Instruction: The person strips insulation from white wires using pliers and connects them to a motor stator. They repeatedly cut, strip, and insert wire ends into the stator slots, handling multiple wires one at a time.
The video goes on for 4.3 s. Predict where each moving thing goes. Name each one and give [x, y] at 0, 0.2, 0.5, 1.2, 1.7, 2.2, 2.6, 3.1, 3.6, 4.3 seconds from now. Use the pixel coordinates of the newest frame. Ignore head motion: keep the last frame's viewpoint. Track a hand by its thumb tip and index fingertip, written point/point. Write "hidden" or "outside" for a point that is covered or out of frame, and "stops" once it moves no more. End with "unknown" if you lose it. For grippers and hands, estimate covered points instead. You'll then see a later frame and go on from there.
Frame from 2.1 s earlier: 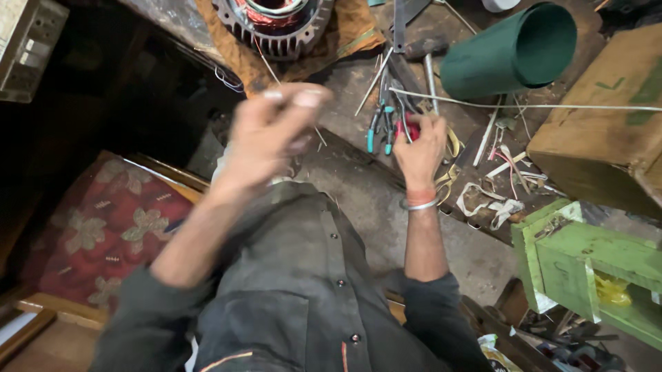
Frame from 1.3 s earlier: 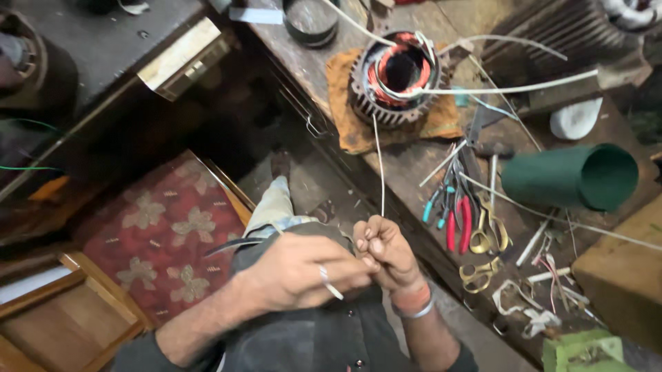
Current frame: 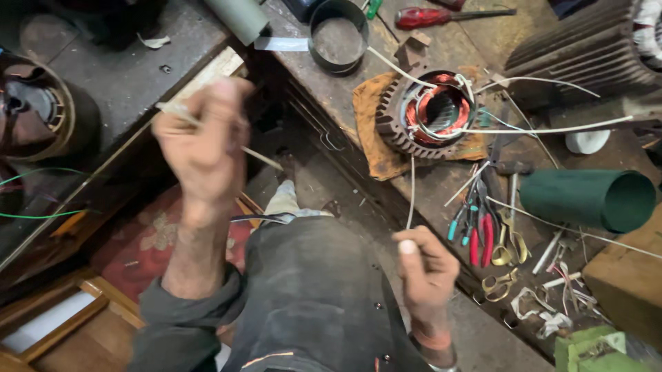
short white sleeve piece: [222, 137] [326, 218] [312, 195] [277, 143] [288, 153] [260, 150] [284, 155] [264, 155] [255, 144] [315, 148]
left hand: [248, 102]/[264, 115] [333, 169]/[348, 169] [319, 196]/[323, 214] [260, 120]/[283, 146] [280, 144]/[305, 176] [248, 140]/[278, 178] [284, 155]/[310, 192] [271, 145]/[296, 174] [261, 133]/[288, 162] [337, 147]/[343, 174]
right hand: [402, 244]/[394, 239] [424, 249]/[417, 243] [411, 261]/[414, 265] [389, 278]/[395, 280] [382, 265]/[388, 266] [371, 258]/[379, 241] [345, 236]/[347, 225] [354, 211]/[355, 206] [361, 190]/[361, 182] [380, 188]/[393, 153]

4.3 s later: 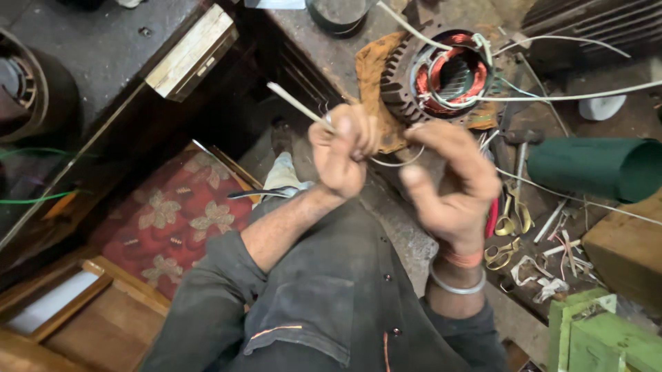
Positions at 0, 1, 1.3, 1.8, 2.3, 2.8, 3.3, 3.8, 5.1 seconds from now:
motor stator with copper windings: [441, 76] [441, 76] [441, 76] [441, 76] [441, 76] [441, 76] [454, 85] [437, 90] [441, 81]
long white insulating sleeve: [579, 200] [579, 200] [579, 200] [579, 200] [579, 200] [579, 200] [579, 200] [651, 207] outside
short white sleeve piece: [321, 121] [443, 179] [437, 163] [434, 157] [418, 162] [408, 163] [411, 173] stops
left hand: [346, 120]/[352, 148] [436, 190]/[457, 167] [447, 226]/[480, 224] [427, 174]/[458, 170] [426, 163]/[437, 150] [420, 162]/[430, 145] [503, 60]/[505, 34] [501, 59]/[495, 50] [507, 53]/[520, 55]
right hand: [394, 164]/[409, 126] outside outside outside outside outside [539, 251]/[516, 247] [506, 179]/[494, 187] [575, 97]/[576, 94]

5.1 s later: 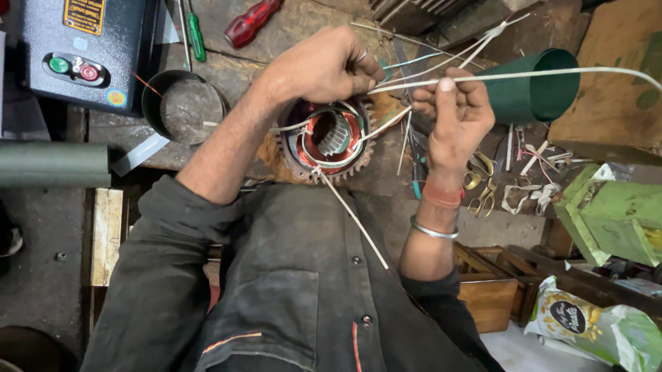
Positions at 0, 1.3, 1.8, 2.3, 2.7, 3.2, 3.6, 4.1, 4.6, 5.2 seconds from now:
dark-handled cutting pliers: [427, 152] [427, 152] [427, 152] [427, 152] [427, 152] [427, 152] [427, 152] [429, 169] [432, 185] [443, 196]
long white insulating sleeve: [538, 72] [574, 34] [612, 40] [625, 71] [615, 88] outside [602, 191] [558, 141] [562, 140] [587, 139]
left hand: [363, 84]/[377, 74] [370, 93]/[378, 82] [371, 100]/[381, 87] [369, 103]/[379, 88] [375, 93]/[386, 63] [519, 234]/[535, 219] [477, 244]/[476, 225] [454, 184]/[455, 174] [448, 170]/[445, 163] [454, 167]/[451, 159]
right hand: [447, 81]/[448, 73] [441, 70]/[436, 61] [479, 74]/[477, 50] [569, 83]/[568, 51] [586, 95]/[576, 70] [541, 235]/[526, 227] [480, 237]/[472, 235] [455, 187]/[454, 174] [432, 170]/[450, 161] [427, 219]/[423, 198]

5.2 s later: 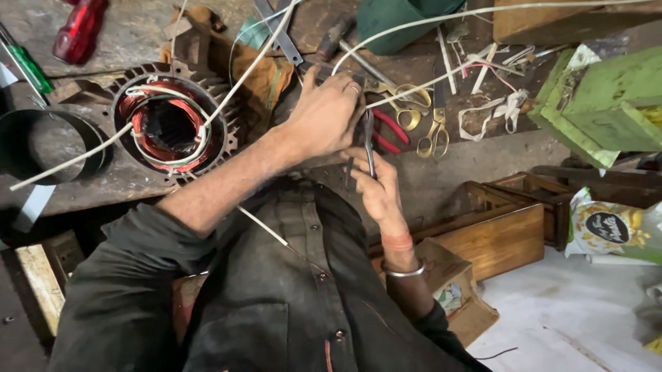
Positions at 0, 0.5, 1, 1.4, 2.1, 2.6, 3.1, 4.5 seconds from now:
dark-handled cutting pliers: [369, 145] [367, 146] [359, 129] [353, 125] [353, 91] stops
long white insulating sleeve: [434, 19] [390, 16] outside [100, 41] stops
short white sleeve piece: hidden hidden hidden [401, 80] [270, 122] [444, 67] [594, 25] outside
left hand: [357, 109]/[353, 101] [352, 113]/[355, 102] [369, 104]/[364, 98] [358, 95]/[353, 85] [253, 156]/[238, 160] outside outside outside/[328, 64]
right hand: [359, 176]/[349, 155] [362, 174]/[349, 154] [357, 137]/[345, 158] [355, 130]/[352, 147] [367, 115]/[373, 95] [415, 88]/[404, 62] [527, 51]/outside outside

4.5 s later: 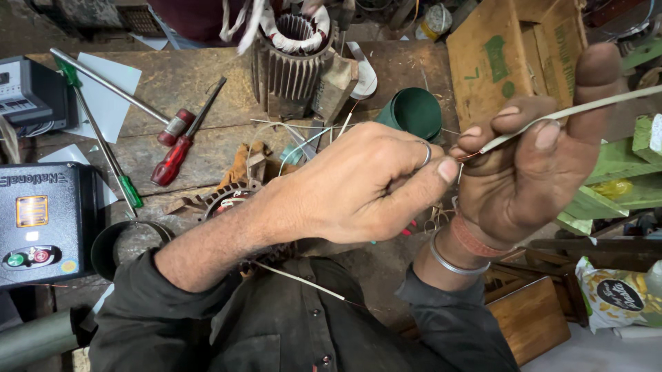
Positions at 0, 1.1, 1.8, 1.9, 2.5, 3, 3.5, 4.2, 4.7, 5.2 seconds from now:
short white sleeve piece: [569, 112] [513, 102] [430, 110] [436, 121] [437, 112] [379, 141] [345, 138] [311, 160] [297, 163] [316, 157]
left hand: [450, 175]/[406, 193] [340, 184]/[339, 168] [291, 162]/[293, 153] [294, 168]/[297, 159] [266, 167]/[266, 164] [258, 172]/[265, 166] [271, 186]/[272, 172] [290, 175]/[296, 150] [281, 174]/[285, 163] [332, 154]/[335, 142]
right hand: [545, 130]/[588, 66] [453, 140]/[459, 121] [355, 147]/[356, 130] [347, 155]/[347, 139] [332, 158]/[330, 151] [291, 172]/[290, 166] [329, 141]/[325, 125] [515, 88]/[480, 90] [520, 83]/[486, 85] [518, 85]/[479, 85]

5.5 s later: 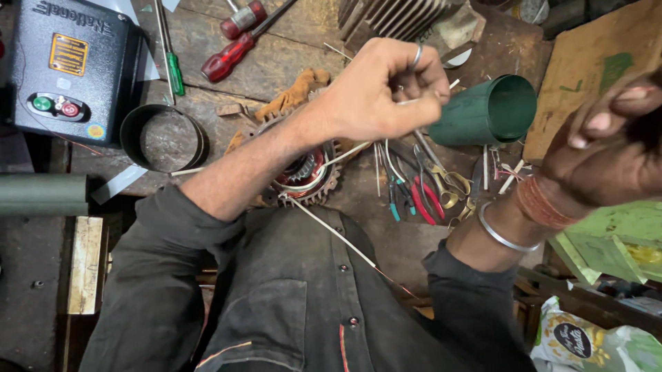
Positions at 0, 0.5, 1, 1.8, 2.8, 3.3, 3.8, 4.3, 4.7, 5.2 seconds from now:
motor stator with copper windings: [298, 165] [298, 165] [298, 165] [291, 162] [299, 149] stops
short white sleeve piece: [405, 102] [367, 92] [335, 83] [335, 83] [335, 83] [276, 135] [231, 175] [233, 179] [223, 181] [223, 180]
left hand: [433, 102]/[434, 97] [410, 106]/[390, 104] [289, 57]/[287, 63] [244, 142]/[251, 126] [258, 185]/[232, 156] [138, 82]/[177, 86] [282, 259]/[287, 246] [327, 229]/[330, 219] [306, 212]/[314, 205] [303, 213]/[304, 205]
right hand: outside/[628, 113] [626, 158]/[583, 140] [373, 214]/[359, 198] [342, 152]/[333, 132] [357, 82]/[342, 86] [408, 197]/[355, 198] [400, 170]/[384, 145] [370, 230]/[367, 213] [344, 218]/[343, 210] [344, 217]/[340, 215]

